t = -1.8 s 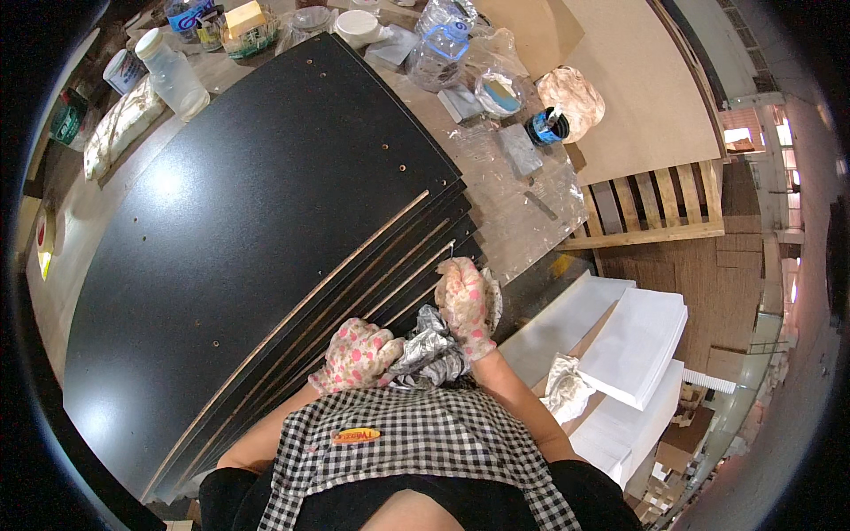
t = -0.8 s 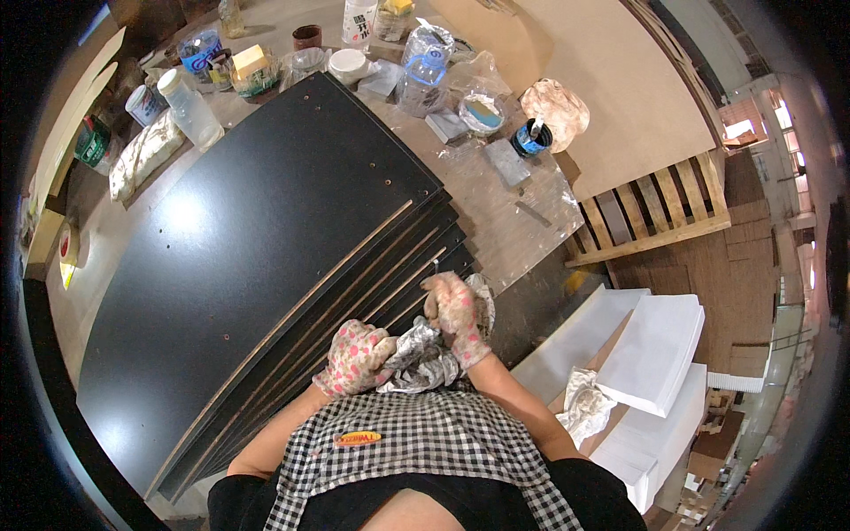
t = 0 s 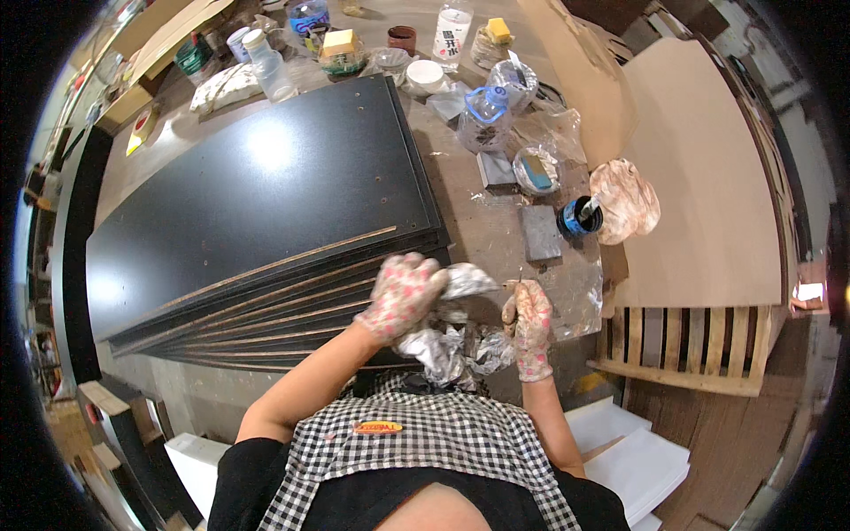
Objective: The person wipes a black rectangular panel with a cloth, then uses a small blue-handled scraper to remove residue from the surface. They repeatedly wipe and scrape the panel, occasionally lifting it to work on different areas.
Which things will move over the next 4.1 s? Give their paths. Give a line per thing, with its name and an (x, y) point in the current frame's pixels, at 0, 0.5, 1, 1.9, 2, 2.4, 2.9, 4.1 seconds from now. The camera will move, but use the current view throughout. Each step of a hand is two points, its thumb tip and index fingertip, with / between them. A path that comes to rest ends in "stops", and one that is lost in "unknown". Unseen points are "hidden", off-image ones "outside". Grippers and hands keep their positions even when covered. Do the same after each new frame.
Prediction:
stained grey-white cloth: (452, 339) (355, 350) (445, 275) (335, 335) (340, 350) (466, 307) (250, 235) (178, 327)
stack of black rectangular panels: (276, 206) (276, 206) (276, 206) (272, 250) (272, 263) (275, 278) (265, 268) (265, 268)
left hand: (425, 295)/(433, 281) (295, 338)/(287, 324) (218, 224)/(221, 205) (260, 188)/(260, 173) (262, 201)/(268, 184) (272, 190)/(275, 176) (139, 246)/(128, 235) (101, 241)/(106, 229)
right hand: (518, 286)/(507, 285) (483, 272)/(485, 237) (454, 314)/(436, 299) (324, 362)/(312, 346) (326, 376)/(316, 365) (485, 381)/(516, 315) (266, 320)/(270, 274) (141, 310)/(140, 289)

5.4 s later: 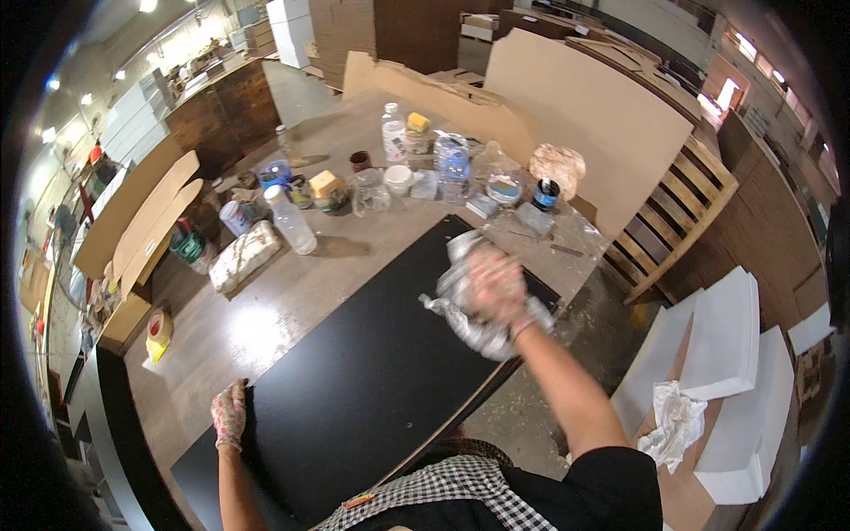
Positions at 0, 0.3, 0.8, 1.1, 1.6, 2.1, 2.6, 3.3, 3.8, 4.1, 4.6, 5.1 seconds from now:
stained grey-white cloth: (475, 303) (482, 342) (427, 342) (542, 255) (455, 274) (456, 300) stops
small blue scraper pad: (503, 189) (503, 189) (503, 189) (503, 189) (503, 189) (503, 189) (511, 185) (522, 181) (528, 196) stops
small metal spatula: (547, 186) (547, 186) (547, 186) (547, 186) (547, 186) (547, 186) (538, 192) (554, 198) stops
left hand: (237, 381)/(242, 383) (226, 377)/(232, 381) (222, 374)/(228, 374) (222, 379)/(221, 370) (416, 300)/(364, 274) (466, 272)/(437, 244) (497, 206)/(506, 196) (523, 187)/(510, 175) (531, 202)/(519, 192) stops
right hand: (456, 288)/(464, 258) (488, 303)/(491, 276) (369, 395)/(353, 363) (497, 251)/(503, 245) (482, 247)/(469, 218) (557, 198)/(550, 195) (540, 189)/(529, 181) (558, 196)/(555, 188) (572, 194)/(566, 194) (572, 198)/(565, 196) (571, 199)/(564, 197) (567, 203)/(562, 199)

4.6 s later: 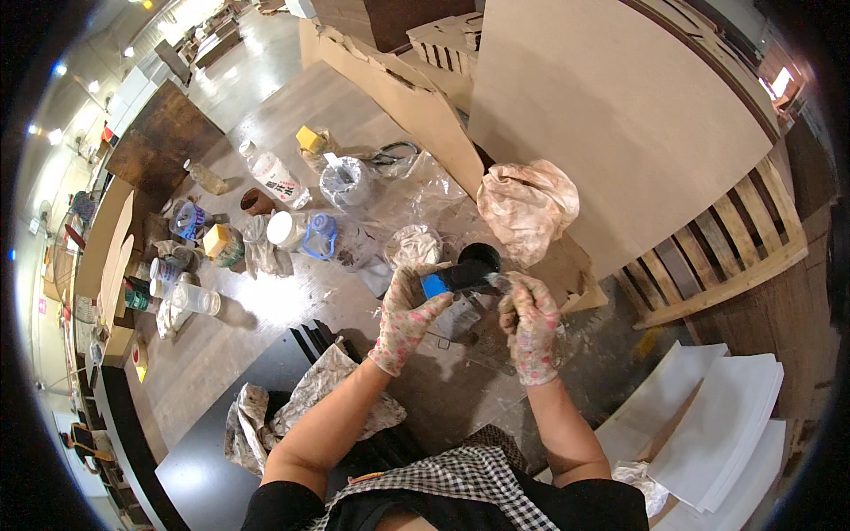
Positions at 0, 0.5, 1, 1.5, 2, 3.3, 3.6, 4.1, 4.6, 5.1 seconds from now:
small blue scraper pad: (449, 279) (443, 275) (439, 275) (441, 276) (434, 273) (440, 281) (439, 278) (451, 274) (419, 304) (412, 350)
small metal spatula: (498, 281) (491, 285) (463, 288) (483, 279) (513, 274) (476, 287) (520, 270) (502, 259) (494, 261) (494, 261)
left hand: (449, 296)/(435, 264) (446, 293)/(427, 261) (442, 294)/(424, 269) (443, 293)/(427, 266) (438, 293)/(424, 256) (452, 297)/(433, 271) (451, 293)/(434, 268) (454, 296)/(437, 264) (409, 353)/(393, 318) (361, 450)/(330, 407)
right hand: (519, 287)/(511, 277) (507, 296)/(502, 284) (488, 296)/(484, 280) (502, 289)/(497, 275) (533, 284)/(529, 269) (493, 300)/(491, 281) (533, 279)/(532, 265) (502, 293)/(500, 261) (441, 300)/(426, 278) (416, 346)/(405, 323)

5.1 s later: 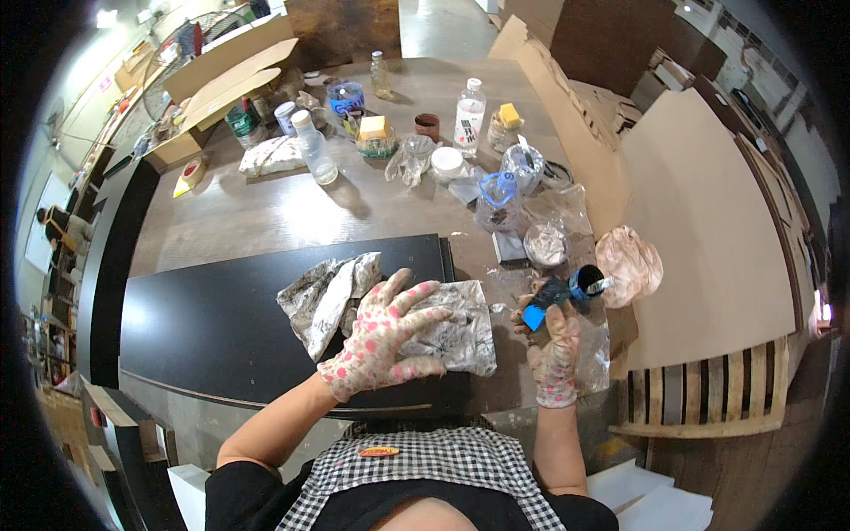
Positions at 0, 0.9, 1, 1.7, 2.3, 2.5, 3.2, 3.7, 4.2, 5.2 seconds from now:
stained grey-white cloth: (382, 316) (295, 247) (295, 247) (297, 243) (303, 246) (305, 247) (310, 239) (334, 257) (306, 306) (387, 307)
small blue scraper pad: (545, 304) (459, 248) (460, 245) (454, 237) (460, 271) (477, 359) (480, 371) (491, 440) (328, 384) (336, 374)
left hand: (445, 368)/(448, 314) (315, 258)/(317, 246) (315, 258)/(317, 246) (292, 255)/(293, 242) (309, 252)/(303, 271) (311, 251)/(304, 271) (314, 251)/(308, 266) (315, 257)/(310, 269) (317, 299)/(322, 259) (415, 305)/(448, 278)
right hand: (549, 303)/(539, 285) (466, 260)/(462, 234) (466, 260)/(463, 233) (462, 260)/(462, 233) (468, 296)/(467, 270) (482, 370)/(479, 343) (488, 400)/(489, 375) (480, 452)/(499, 436) (340, 405)/(340, 378) (345, 400)/(349, 370)

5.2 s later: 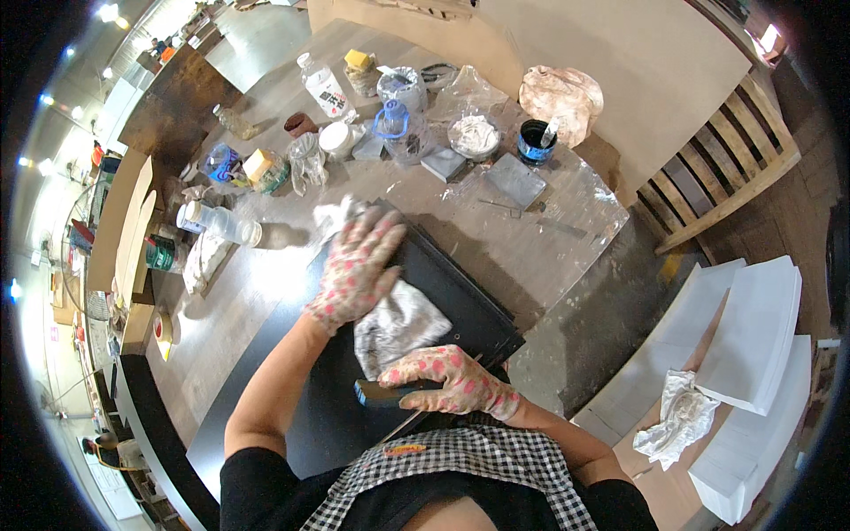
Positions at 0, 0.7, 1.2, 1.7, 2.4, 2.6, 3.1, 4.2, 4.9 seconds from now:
stained grey-white cloth: (381, 299) (495, 285) (309, 334) (417, 311) (499, 304) (339, 254) (393, 297) (390, 277) (326, 292)
small blue scraper pad: (380, 393) (377, 429) (366, 426) (381, 427) (455, 437) (447, 437) (435, 407) (568, 322) (399, 190)
left hand: (400, 278)/(408, 232) (523, 371)/(564, 357) (304, 240)/(305, 195) (398, 273)/(411, 241) (479, 284)/(511, 253) (335, 255)/(349, 225) (451, 366)/(433, 346) (428, 289)/(432, 263) (330, 263)/(326, 257)
right hand: (405, 409)/(388, 381) (406, 434)/(377, 415) (394, 415)/(362, 393) (411, 417)/(397, 438) (489, 435)/(449, 422) (485, 443)/(449, 424) (462, 415)/(433, 393) (580, 344)/(571, 309) (416, 204)/(406, 185)

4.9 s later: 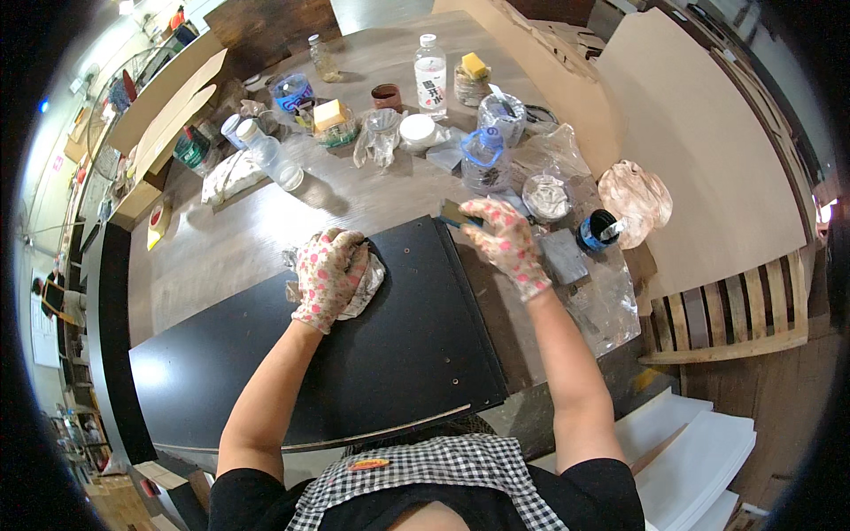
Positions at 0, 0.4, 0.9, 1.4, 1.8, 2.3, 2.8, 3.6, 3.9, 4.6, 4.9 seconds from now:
stained grey-white cloth: (345, 276) (345, 277) (342, 277) (342, 273) (342, 269) (462, 278) (435, 223) (457, 268) (495, 362) (452, 264) (484, 319)
small blue scraper pad: (460, 215) (456, 212) (463, 233) (492, 305) (532, 370) (543, 389) (501, 341) (567, 396) (567, 400) (541, 420) (541, 415)
left hand: (362, 251)/(360, 242) (363, 252)/(360, 241) (361, 249)/(359, 240) (359, 244)/(358, 234) (360, 241)/(358, 230) (423, 254)/(432, 227) (373, 209)/(365, 194) (424, 267)/(436, 240) (476, 375)/(495, 357) (446, 230)/(447, 209) (462, 305)/(486, 282)
right hand: (468, 235)/(469, 214) (471, 235)/(468, 212) (477, 258)/(477, 235) (505, 333)/(507, 311) (533, 395)/(542, 376) (544, 409)/(558, 389) (505, 366)/(511, 348) (560, 418)/(574, 400) (559, 419)/(575, 404) (537, 446)/(553, 419) (536, 439)/(552, 414)

